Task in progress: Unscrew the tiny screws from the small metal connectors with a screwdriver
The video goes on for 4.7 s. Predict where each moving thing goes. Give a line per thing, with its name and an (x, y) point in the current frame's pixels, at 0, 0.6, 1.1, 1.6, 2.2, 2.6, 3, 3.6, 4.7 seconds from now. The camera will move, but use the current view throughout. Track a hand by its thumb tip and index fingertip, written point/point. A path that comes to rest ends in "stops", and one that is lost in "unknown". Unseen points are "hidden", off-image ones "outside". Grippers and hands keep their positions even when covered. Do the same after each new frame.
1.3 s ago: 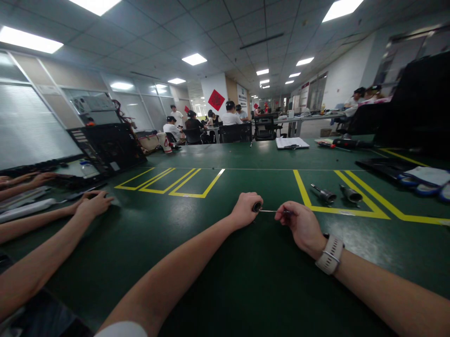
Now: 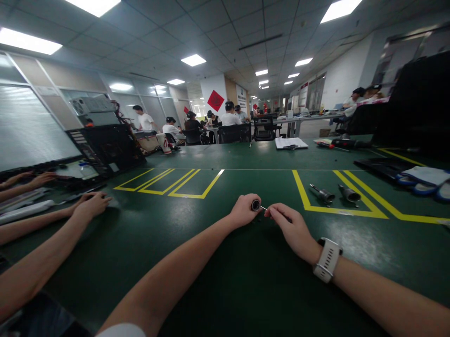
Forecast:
right hand: (270, 209)/(265, 216) (277, 206)/(271, 213) stops

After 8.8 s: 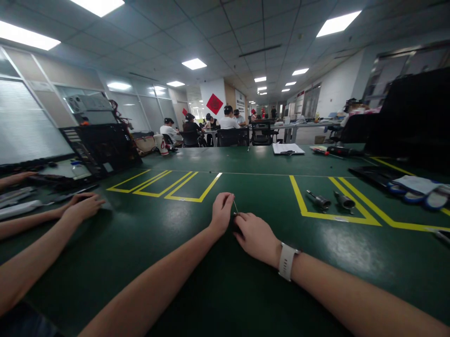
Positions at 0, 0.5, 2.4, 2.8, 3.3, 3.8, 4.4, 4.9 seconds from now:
small metal connector: (237, 223) (270, 205) (256, 268) (268, 279) (258, 245) (248, 225) (253, 242) (255, 248)
purple-handled screwdriver: (239, 214) (273, 200) (266, 263) (304, 235) (298, 254) (288, 262) (306, 256) (299, 278)
left hand: (232, 195)/(234, 198) (259, 225)/(258, 223) unknown
right hand: (237, 232)/(234, 225) (274, 210)/(269, 213) (261, 282)/(252, 265) (294, 223)/(293, 234) (287, 240)/(289, 255) (275, 256)/(284, 279) (298, 249)/(291, 259) (286, 275)/(281, 282)

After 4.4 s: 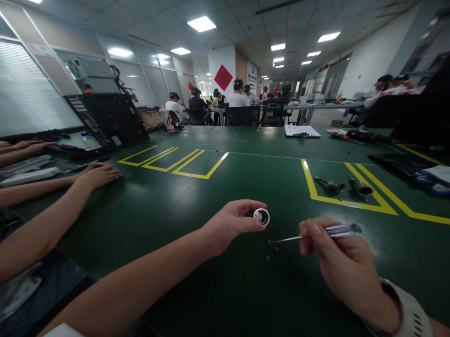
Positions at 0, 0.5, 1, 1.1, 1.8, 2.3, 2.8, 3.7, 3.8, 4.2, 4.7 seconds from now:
small metal connector: (260, 217) (262, 223) (260, 229) (259, 229) (257, 220) (258, 220) (261, 229) (259, 219) (259, 219) (260, 220) (265, 229)
purple-handled screwdriver: (318, 235) (310, 254) (304, 270) (305, 271) (294, 245) (308, 274) (301, 270) (303, 238) (301, 239) (319, 260) (304, 263)
left hand: (267, 229)/(268, 208) (270, 234)/(272, 216) (267, 231)/(270, 222) (266, 229)/(269, 222) (263, 226)/(265, 213) (265, 224)/(263, 214) (267, 230)/(269, 222) (261, 228)/(262, 212) (261, 227)/(261, 211) (262, 226)/(263, 213) (267, 232)/(271, 220)
right hand: (309, 228)/(300, 236) (295, 250)/(290, 256) (286, 268)/(281, 267) (291, 267)/(285, 271) (282, 240)/(286, 259) (294, 271)/(286, 271) (286, 263)/(281, 266) (290, 230)/(293, 248) (287, 232)/(292, 250) (305, 254)/(300, 264) (293, 261)/(286, 262)

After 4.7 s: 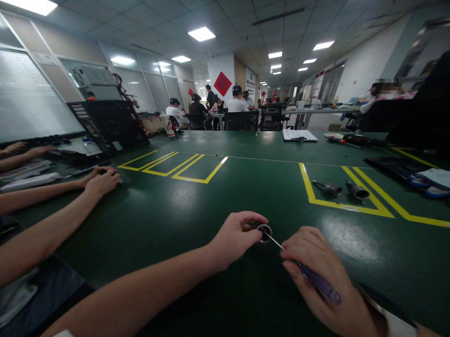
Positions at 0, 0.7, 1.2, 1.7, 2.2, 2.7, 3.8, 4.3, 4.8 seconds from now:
small metal connector: (264, 233) (260, 234) (255, 197) (249, 182) (257, 193) (255, 193) (255, 195) stops
purple-handled screwdriver: (301, 266) (298, 268) (304, 221) (282, 193) (280, 196) (276, 203) (278, 200) (278, 201) (278, 204)
left hand: (266, 237)/(270, 224) (262, 232)/(270, 226) (262, 207)/(261, 193) (263, 185)/(254, 180) (264, 201)/(263, 192) (265, 201)/(259, 197) (256, 197)/(258, 198) stops
right hand: (291, 264)/(284, 265) (288, 267)/(281, 268) (292, 219)/(287, 223) (281, 185)/(282, 189) (287, 188)/(283, 194) (274, 200)/(272, 203) (278, 198)/(276, 202) (279, 197)/(279, 201) (275, 201)/(273, 206)

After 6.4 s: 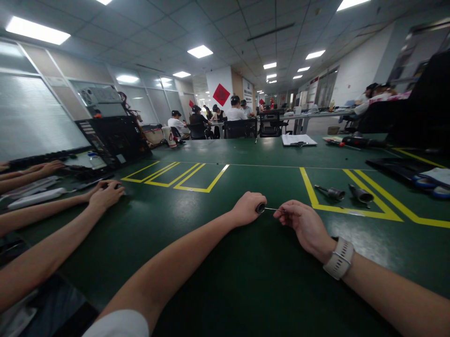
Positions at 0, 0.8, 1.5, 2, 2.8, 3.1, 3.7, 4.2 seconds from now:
left hand: (260, 209)/(263, 209) (262, 207)/(263, 202) (262, 208)/(263, 204) (267, 210)/(266, 208) (266, 209)/(266, 208) (270, 211)/(266, 207) (266, 210)/(266, 209) (266, 210)/(265, 208)

